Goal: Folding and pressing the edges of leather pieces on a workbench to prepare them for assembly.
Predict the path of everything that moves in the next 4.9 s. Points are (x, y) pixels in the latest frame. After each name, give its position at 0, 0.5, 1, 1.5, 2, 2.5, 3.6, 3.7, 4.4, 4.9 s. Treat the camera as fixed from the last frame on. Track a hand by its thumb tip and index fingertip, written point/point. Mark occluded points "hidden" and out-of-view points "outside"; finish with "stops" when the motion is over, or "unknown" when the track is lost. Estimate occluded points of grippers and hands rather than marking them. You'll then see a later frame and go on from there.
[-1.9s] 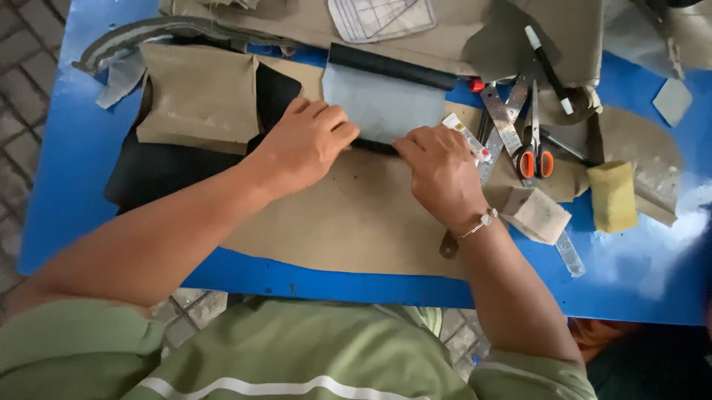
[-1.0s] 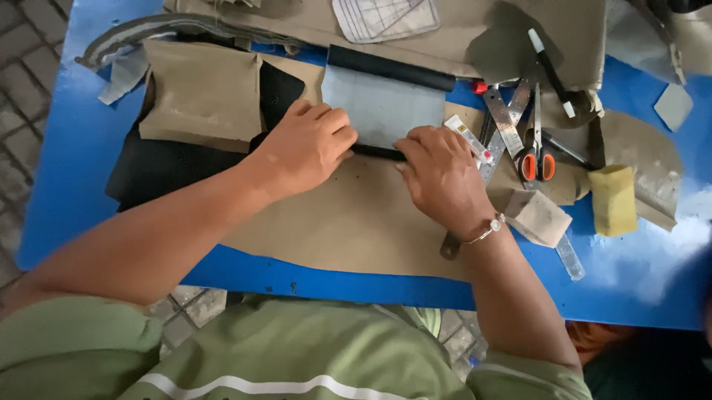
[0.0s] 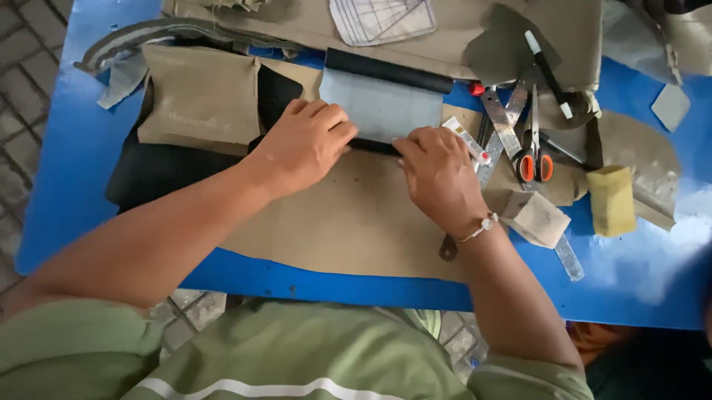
black leather sheet with grey backing: (384, 101) (384, 108) (383, 122) (380, 123) (383, 122) (381, 122) (383, 124) stops
left hand: (350, 146)/(335, 139) (350, 147)/(337, 148) (348, 166)/(336, 157) (348, 170)/(336, 161) (359, 148)/(342, 155) (350, 163)/(341, 149) (354, 153)/(347, 145) (356, 153)/(346, 147) (358, 145)/(342, 150) (352, 150)/(351, 144)
right hand: (402, 164)/(401, 148) (409, 155)/(407, 153) (400, 170)/(401, 168) (397, 180)/(401, 167) (399, 164)/(406, 166) (397, 172)/(400, 156) (404, 161)/(399, 147) (405, 159)/(398, 148) (405, 160)/(404, 148) (397, 155)/(412, 111)

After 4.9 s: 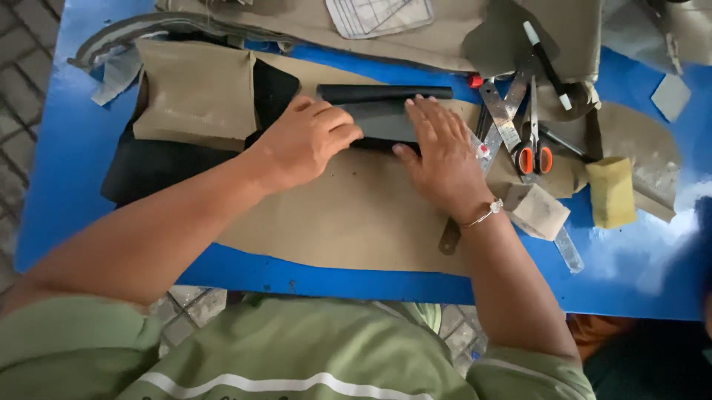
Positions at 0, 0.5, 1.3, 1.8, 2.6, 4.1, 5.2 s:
black leather sheet with grey backing: (384, 118) (375, 113) (377, 125) (379, 115) (379, 128) (378, 133) (379, 118)
left hand: (350, 143)/(348, 138) (346, 154)/(356, 134) (354, 153)/(342, 148) (349, 157)/(355, 137) (354, 151)/(332, 148) (351, 158)/(349, 137) (347, 138)/(342, 131)
right hand: (394, 148)/(409, 103) (385, 164)/(387, 137) (394, 151)/(393, 146) (387, 155)/(397, 111) (388, 160)/(387, 150) (397, 156)/(396, 145) (394, 158)/(393, 136)

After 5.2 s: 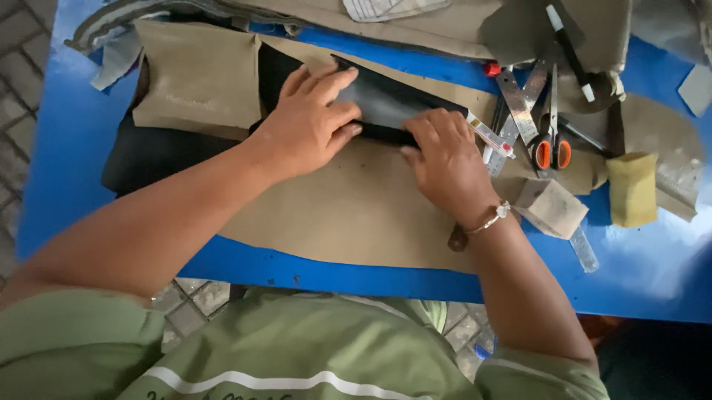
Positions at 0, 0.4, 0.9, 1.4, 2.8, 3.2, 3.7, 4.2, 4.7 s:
black leather sheet with grey backing: (390, 109) (395, 112) (396, 121) (396, 115) (392, 118) (392, 122) (390, 119) (389, 121) (378, 120)
left hand: (356, 129)/(350, 121) (360, 134)/(359, 130) (357, 136)/(362, 135) (356, 129)/(370, 124) (353, 134)/(370, 118) (365, 144)/(364, 123) (361, 139)/(358, 123) (361, 133)/(360, 115) (354, 115)/(353, 102)
right hand: (404, 151)/(405, 128) (409, 142)/(407, 129) (408, 141)/(407, 129) (419, 155)/(430, 118) (412, 144)/(414, 130) (411, 145)/(418, 135) (415, 142)/(418, 136) (413, 138)/(414, 132) (405, 150)/(393, 138)

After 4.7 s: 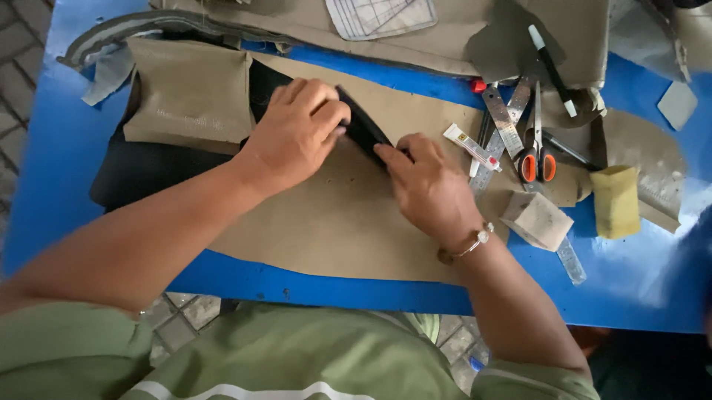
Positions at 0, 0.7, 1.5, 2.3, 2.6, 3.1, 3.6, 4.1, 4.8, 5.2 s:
black leather sheet with grey backing: (366, 134) (372, 152) (376, 43) (364, 90) stops
left hand: (342, 130)/(341, 118) (346, 166)/(354, 147) (339, 70)/(348, 60) (326, 156)/(312, 155) (319, 153)/(341, 145) (322, 165)/(321, 165) (338, 212)/(342, 169) (347, 219)/(330, 190) (347, 224)/(334, 182) (341, 206)/(335, 169)
right hand: (393, 163)/(381, 152) (400, 163)/(394, 139) (430, 90)/(421, 83) (403, 168)/(396, 158) (397, 169)/(384, 150) (407, 172)/(376, 166) (397, 181)/(377, 167) (373, 180)/(366, 173) (373, 184)/(364, 171) (377, 174)/(369, 166)

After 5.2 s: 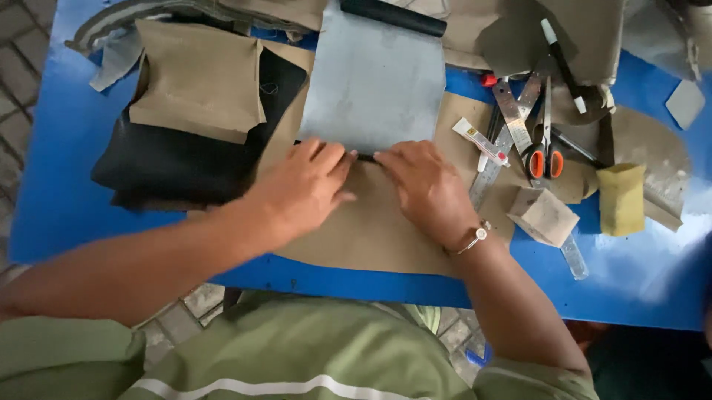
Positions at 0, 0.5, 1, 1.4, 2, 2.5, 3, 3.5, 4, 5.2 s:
left hand: (349, 198)/(344, 161) (338, 157)/(324, 161) (332, 151)/(334, 160) (319, 143)/(330, 149) (307, 149)/(337, 132) (319, 139)/(325, 133) (318, 140)/(323, 143) (297, 149)/(312, 152) (292, 147)/(312, 155) (310, 143)/(313, 146)
right hand: (387, 166)/(379, 159) (388, 163)/(383, 158) (394, 158)/(389, 152) (407, 177)/(385, 155) (411, 163)/(387, 148) (418, 168)/(392, 153) (416, 171)/(391, 155) (423, 168)/(391, 153) (411, 164)/(391, 152) (416, 163)/(396, 156)

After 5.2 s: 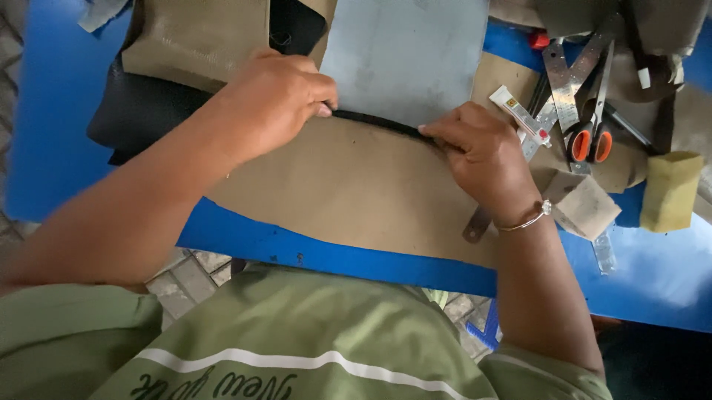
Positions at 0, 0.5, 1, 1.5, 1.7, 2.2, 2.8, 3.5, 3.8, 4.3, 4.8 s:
black leather sheet with grey backing: (404, 51) (406, 53) (403, 53) (406, 47) (405, 46) (408, 36) (410, 35) (409, 33) (409, 33) (412, 32) (413, 38)
left hand: (325, 106)/(329, 110) (304, 103)/(339, 106) (322, 118)/(318, 125) (296, 101)/(314, 114) (299, 99)/(325, 105) (325, 104)/(322, 114) (307, 97)/(325, 105) (311, 90)/(338, 94) (327, 95)/(334, 104) (325, 92)/(348, 89) (327, 89)/(354, 86)
right hand: (445, 136)/(423, 128) (442, 135)/(426, 128) (421, 146)/(423, 138) (441, 130)/(427, 123) (451, 135)/(422, 119) (429, 124)/(427, 122) (433, 120)/(429, 121) (443, 113)/(437, 111) (438, 117)/(431, 107) (459, 111)/(436, 104) (462, 121)/(440, 109)

